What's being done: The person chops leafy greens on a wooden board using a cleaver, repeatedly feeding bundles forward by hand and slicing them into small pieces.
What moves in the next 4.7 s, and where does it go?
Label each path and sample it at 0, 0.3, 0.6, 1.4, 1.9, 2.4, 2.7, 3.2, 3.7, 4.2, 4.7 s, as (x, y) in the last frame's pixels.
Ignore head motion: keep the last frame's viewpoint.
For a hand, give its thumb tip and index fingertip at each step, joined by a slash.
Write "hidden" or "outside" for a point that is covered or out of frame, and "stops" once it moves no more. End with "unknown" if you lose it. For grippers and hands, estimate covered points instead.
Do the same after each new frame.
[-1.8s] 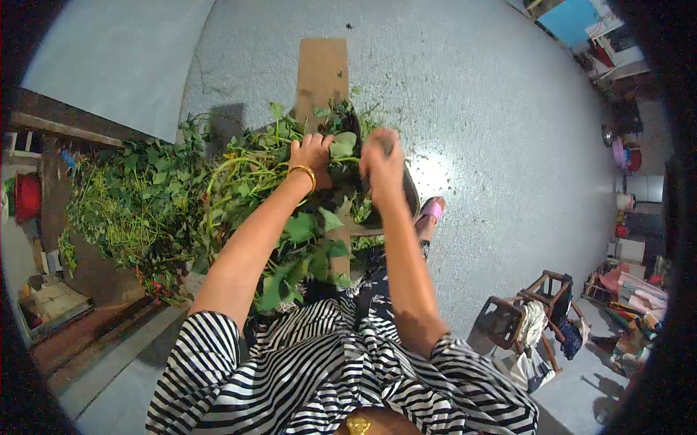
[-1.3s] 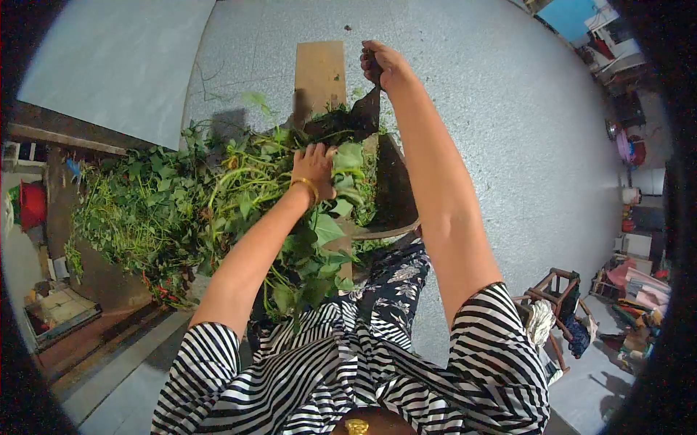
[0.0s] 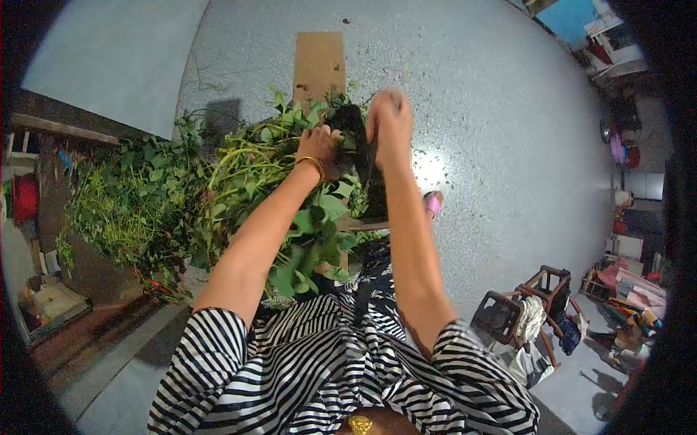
dark cleaver with wooden handle: (367, 139) (369, 142) (370, 103) (361, 156) (361, 156) (361, 156) (361, 156) (369, 95) (380, 121) (360, 150) (373, 112)
bundle of leafy green vines: (280, 176) (280, 183) (284, 178) (279, 170) (264, 187) (263, 172) (265, 168) (271, 170) (275, 182) (275, 174) (281, 175)
left hand: (330, 152)/(330, 132) (326, 178)/(338, 143) (334, 169)/(333, 134) (334, 154)/(330, 138) (326, 208)/(316, 164) (298, 174)/(315, 128) (303, 177)/(318, 128) (312, 178)/(319, 134) (323, 186)/(328, 147) (322, 166)/(325, 135) (330, 175)/(331, 139)
right hand: (376, 97)/(378, 98) (371, 106)/(371, 109) (370, 42)/(369, 48) (333, 120)/(341, 112) (308, 130)/(322, 117) (310, 131)/(322, 130) (353, 163)/(367, 147) (360, 40)/(363, 39) (375, 73)/(378, 70) (353, 158)/(360, 153) (370, 56)/(374, 57)

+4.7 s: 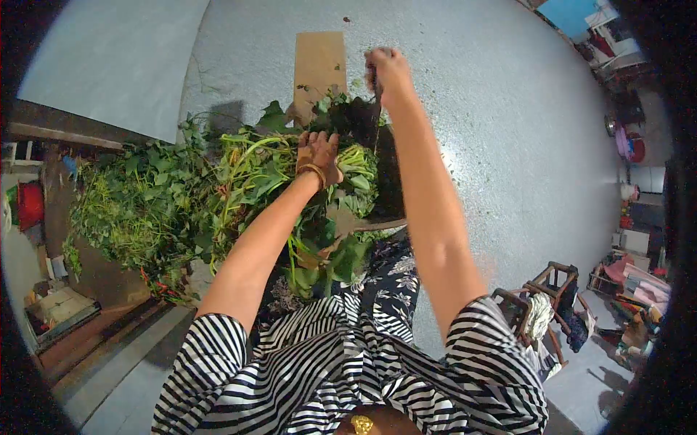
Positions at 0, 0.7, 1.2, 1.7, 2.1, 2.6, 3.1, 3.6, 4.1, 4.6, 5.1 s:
dark cleaver with wooden handle: (374, 111) (370, 106) (355, 131) stops
bundle of leafy green vines: (283, 176) (284, 173) (282, 173) (279, 181) (268, 180) (266, 165) (266, 165) (269, 169) (264, 165) stops
left hand: (332, 175)/(333, 139) (340, 172)/(335, 140) (345, 164)/(344, 145) (334, 163)/(332, 145) (294, 173)/(307, 141) (300, 181)/(318, 132) (305, 184)/(317, 135) (292, 156)/(302, 140) (289, 179)/(307, 147) (287, 169)/(303, 146) (291, 172)/(308, 149)
right hand: (368, 54)/(372, 54) (366, 49)/(366, 53) (328, 170)/(338, 145) (332, 126)/(344, 116) (315, 142)/(320, 133) (320, 146)/(326, 133) (314, 124)/(331, 120) (307, 140)/(322, 157) (316, 139)/(328, 153) (317, 138)/(329, 147) (323, 139)/(332, 147)

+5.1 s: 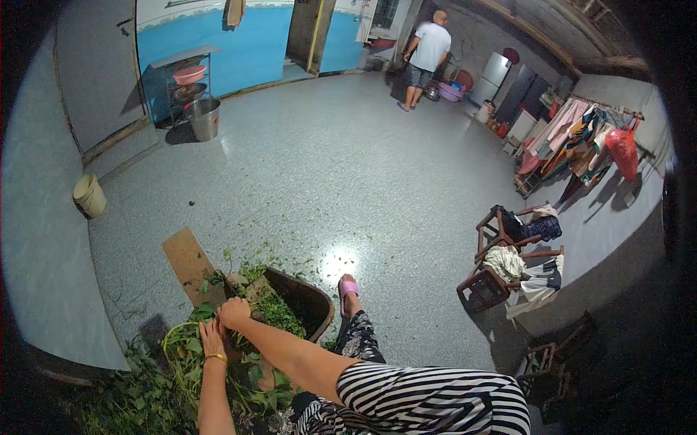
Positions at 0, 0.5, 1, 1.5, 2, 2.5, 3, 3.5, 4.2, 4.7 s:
dark cleaver with wooden handle: (231, 291) (231, 291) (231, 291) (231, 291) (231, 291) (231, 291) (247, 294) (244, 303) (240, 298) (227, 265)
bundle of leafy green vines: (196, 351) (197, 352) (197, 351) (197, 351) (199, 350) (199, 350) (205, 353) (204, 348) (203, 344) (210, 347)
left hand: (219, 344)/(218, 323) (221, 345)/(217, 323) (242, 353)/(224, 319) (236, 347)/(221, 322) (236, 343)/(220, 316) (227, 351)/(220, 315) (236, 352)/(220, 315) (238, 342)/(220, 305) (230, 330)/(218, 302) (235, 325)/(224, 304)
right hand: (219, 310)/(229, 312) (218, 310)/(229, 312) (212, 319)/(212, 311) (222, 325)/(220, 318) (234, 314)/(228, 308) (242, 313)/(237, 307) (219, 259)/(229, 262) (236, 293)/(243, 297) (229, 279)/(233, 285) (195, 226)/(201, 234)

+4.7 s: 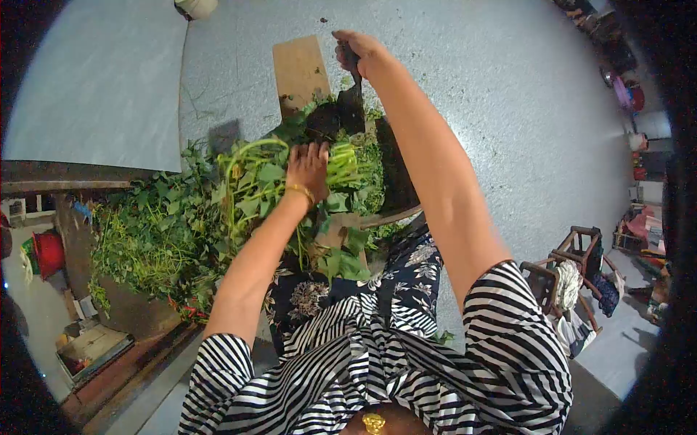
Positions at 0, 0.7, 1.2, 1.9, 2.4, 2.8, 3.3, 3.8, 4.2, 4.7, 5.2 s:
dark cleaver with wooden handle: (353, 96) (356, 103) (348, 144) (353, 149) (358, 121) (351, 165) (351, 165) (351, 165) (351, 165) (360, 125) (353, 161)
bundle of leafy green vines: (279, 183) (282, 192) (277, 181) (280, 177) (286, 177) (286, 179) (278, 181) (256, 203) (260, 188) (272, 192) (270, 186)
left hand: (323, 168)/(324, 140) (326, 187)/(329, 150) (326, 166)/(326, 140) (326, 162)/(323, 136) (335, 174)/(329, 140) (335, 160)/(330, 145) (333, 170)/(332, 141) (293, 190)/(304, 152) (302, 186)/(308, 137) (313, 194)/(311, 148) (310, 188)/(313, 145)
right hand: (332, 32)/(336, 43) (333, 42)/(339, 54) (348, 137)/(351, 145) (345, 152)/(348, 160) (343, 53)/(346, 66) (346, 170)/(355, 150) (332, 125)/(334, 115) (309, 156)/(309, 148) (306, 170)/(308, 151) (347, 73)/(350, 70) (350, 164)/(354, 159)

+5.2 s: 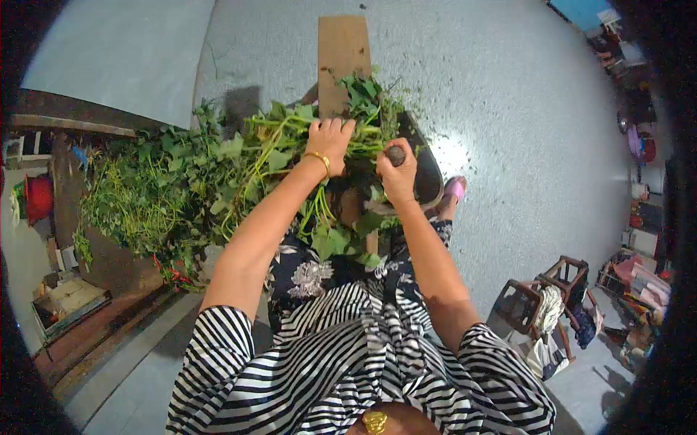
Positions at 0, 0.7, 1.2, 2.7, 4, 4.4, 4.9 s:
dark cleaver with wooden handle: (390, 145) (393, 136) (397, 83) (398, 102) (385, 146) stops
bundle of leafy green vines: (296, 153) (299, 150) (304, 146) (311, 146) stops
left hand: (337, 163)/(349, 121) (341, 154)/(355, 115) (352, 143)/(354, 109) (362, 152)/(366, 113) (356, 131)/(368, 111) (351, 149)/(368, 111) (350, 150)/(368, 112)
right hand: (388, 146)/(393, 142) (397, 130)/(399, 128) (390, 18)/(390, 28) (404, 39)/(401, 46) (362, 213)/(364, 200) stops

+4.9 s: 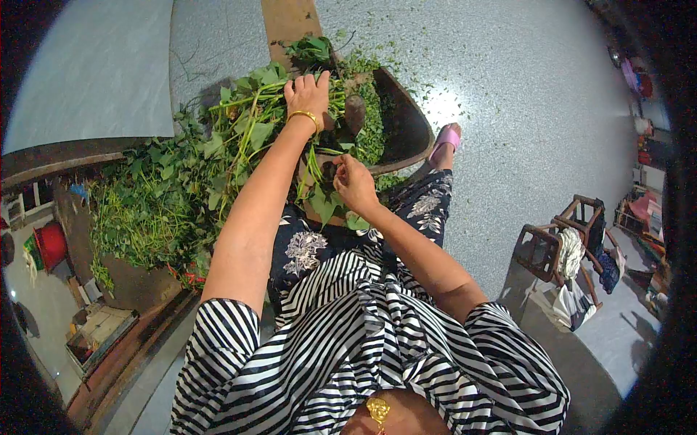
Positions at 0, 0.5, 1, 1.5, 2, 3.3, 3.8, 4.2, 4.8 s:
bundle of leafy green vines: (271, 117) (272, 116) (267, 119) (263, 131) (259, 134) (258, 148) stops
left hand: (314, 115)/(323, 72) (316, 119)/(323, 71) (321, 126)/(328, 81) (333, 110)/(327, 85) (329, 131)/(321, 102) (326, 134)/(326, 90) stops
right hand: (336, 180)/(339, 164) (349, 173)/(357, 157) (329, 153)/(331, 145) (300, 113)/(296, 96) (290, 81)/(307, 66) (341, 213)/(313, 199) (332, 211)/(307, 197) (337, 204)/(310, 187) (338, 190)/(310, 164)

